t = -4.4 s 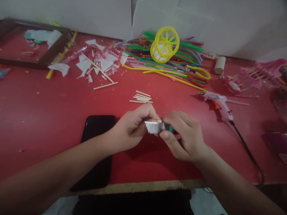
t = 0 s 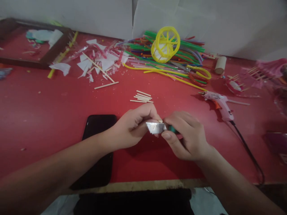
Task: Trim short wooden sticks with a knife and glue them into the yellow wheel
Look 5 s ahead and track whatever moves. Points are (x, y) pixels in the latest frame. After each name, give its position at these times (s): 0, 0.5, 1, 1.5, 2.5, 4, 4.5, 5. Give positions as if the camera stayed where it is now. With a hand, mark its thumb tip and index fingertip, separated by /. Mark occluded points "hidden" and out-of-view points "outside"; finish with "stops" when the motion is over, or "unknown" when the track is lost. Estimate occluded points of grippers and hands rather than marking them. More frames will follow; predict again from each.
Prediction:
green and black utility knife: (174, 130) (173, 130) (174, 129) (197, 112) (184, 130) (177, 127) (176, 125) (175, 124)
short wooden stick: (160, 122) (160, 122) (160, 122) (163, 135) (156, 113) (158, 115) (160, 116) (161, 116)
left hand: (155, 127)/(157, 128) (155, 124)/(157, 127) (153, 129)/(157, 129) (161, 131)/(158, 138) (157, 109)/(151, 108) (160, 114)/(160, 123) (161, 117)/(161, 126) (161, 118)/(161, 126)
right hand: (162, 133)/(164, 130) (162, 133)/(164, 130) (163, 133)/(164, 130) (182, 111)/(180, 114) (160, 128)/(170, 121) (164, 131)/(163, 120) (162, 128)/(164, 122) (161, 127)/(164, 123)

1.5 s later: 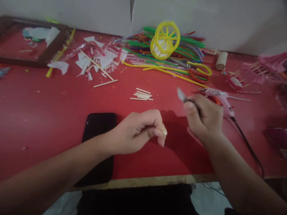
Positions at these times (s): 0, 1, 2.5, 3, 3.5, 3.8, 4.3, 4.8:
green and black utility knife: (197, 109) (184, 127) (177, 124) (176, 122) (175, 121) (176, 121) (176, 123) (179, 126)
short wooden stick: (164, 132) (156, 110) (158, 112) (160, 113) (161, 113) (161, 113) (161, 115) (161, 118)
left hand: (162, 128)/(158, 135) (157, 106)/(151, 106) (160, 111)/(160, 121) (161, 115)/(161, 123) (161, 115)/(161, 124) (162, 115)/(160, 122) (160, 117)/(157, 124) (156, 121)/(158, 127)
right hand: (182, 108)/(180, 111) (160, 125)/(170, 118) (164, 128)/(163, 117) (162, 125)/(164, 120) (161, 125)/(164, 121) (162, 124)/(164, 120) (161, 126)/(165, 122) (163, 128)/(171, 130)

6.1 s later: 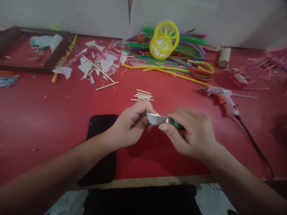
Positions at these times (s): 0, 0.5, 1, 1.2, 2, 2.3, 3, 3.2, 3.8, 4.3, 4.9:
green and black utility knife: (178, 125) (190, 115) (173, 124) (173, 125) (194, 115) (173, 123) (174, 125) (174, 125) (174, 125) (175, 127) (226, 104)
short wooden stick: (157, 115) (156, 110) (159, 116) (160, 117) (159, 116) (160, 116) (160, 117) (160, 117) (160, 116) (160, 119) (155, 121)
left hand: (156, 118)/(152, 125) (156, 111)/(155, 118) (152, 121)/(157, 123) (151, 121)/(158, 124) (156, 115)/(157, 122) (152, 120)/(158, 123) (150, 121)/(158, 123) (149, 121)/(158, 123) (149, 121)/(159, 122) (149, 123)/(158, 127) (154, 119)/(154, 131)
right hand: (159, 126)/(169, 129) (177, 110)/(178, 117) (157, 126)/(164, 127) (158, 126)/(162, 127) (184, 107)/(188, 118) (158, 125)/(165, 126) (158, 126)/(166, 127) (157, 126)/(166, 128) (158, 126)/(167, 128) (158, 129)/(170, 131) (202, 94)/(204, 113)

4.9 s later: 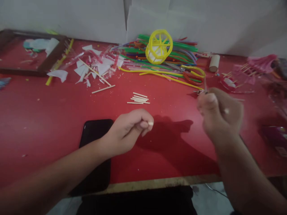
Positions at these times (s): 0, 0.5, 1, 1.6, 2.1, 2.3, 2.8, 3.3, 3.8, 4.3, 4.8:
green and black utility knife: (214, 106) (169, 127) (169, 128) (184, 120) (170, 127) (170, 128) (169, 130) (198, 106) (171, 128) stops
short wooden stick: (150, 124) (155, 119) (156, 120) (153, 119) (156, 119) (155, 119) (155, 123) (157, 138) (156, 119) stops
left hand: (149, 122)/(150, 133) (145, 124)/(155, 125) (145, 125)/(154, 126) (150, 117)/(153, 128) (143, 125)/(153, 126) (142, 125)/(154, 126) (146, 127)/(153, 131) (154, 129)/(153, 141) (147, 123)/(155, 123) (145, 123)/(157, 125) (143, 124)/(156, 127)
right hand: (193, 98)/(196, 115) (154, 126)/(162, 130) (152, 130)/(163, 132) (169, 116)/(174, 125) (155, 128)/(164, 131) (154, 128)/(164, 132) (154, 132)/(166, 135) (179, 106)/(185, 119) (156, 129)/(163, 131) stops

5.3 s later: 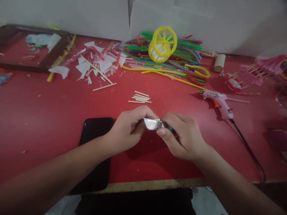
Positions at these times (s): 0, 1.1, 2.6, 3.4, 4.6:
green and black utility knife: (172, 129) (173, 132) (172, 129) (179, 125) (194, 110)
short wooden stick: (157, 120) (157, 123) (156, 121) (154, 120) (161, 148)
left hand: (143, 124)/(155, 125) (143, 126)/(155, 130) (144, 125)/(156, 126) (149, 120)/(156, 129) (151, 133)/(157, 146)
right hand: (157, 129)/(166, 133) (156, 133)/(169, 136) (156, 130)/(165, 133) (166, 122)/(172, 130) (176, 111)/(185, 124)

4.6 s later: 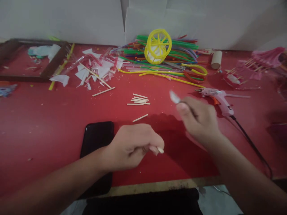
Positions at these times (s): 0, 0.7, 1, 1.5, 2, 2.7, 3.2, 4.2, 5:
green and black utility knife: (191, 110) (184, 112) (184, 114) stops
short wooden stick: (160, 149) (149, 119) (152, 124) (159, 121) (162, 118) (156, 119) (156, 120) (161, 129) (152, 127)
short wooden stick: (140, 118) hidden hidden hidden (145, 118) (153, 121) (153, 121) (157, 129) (133, 104)
left hand: (150, 136)/(156, 148) (153, 115)/(151, 116) (155, 117)/(151, 109) (146, 115)/(148, 109) (138, 118)/(142, 118) (157, 122)/(155, 117) (157, 129)/(153, 123) (153, 111)/(155, 126) (134, 100)/(133, 100)
right hand: (173, 112)/(183, 124) (176, 107)/(175, 101) (150, 141)/(152, 109) (154, 133)/(157, 112) (158, 129)/(162, 108) (155, 130)/(156, 110) (154, 132)/(154, 111) (158, 140)/(156, 118) (153, 135)/(150, 117)

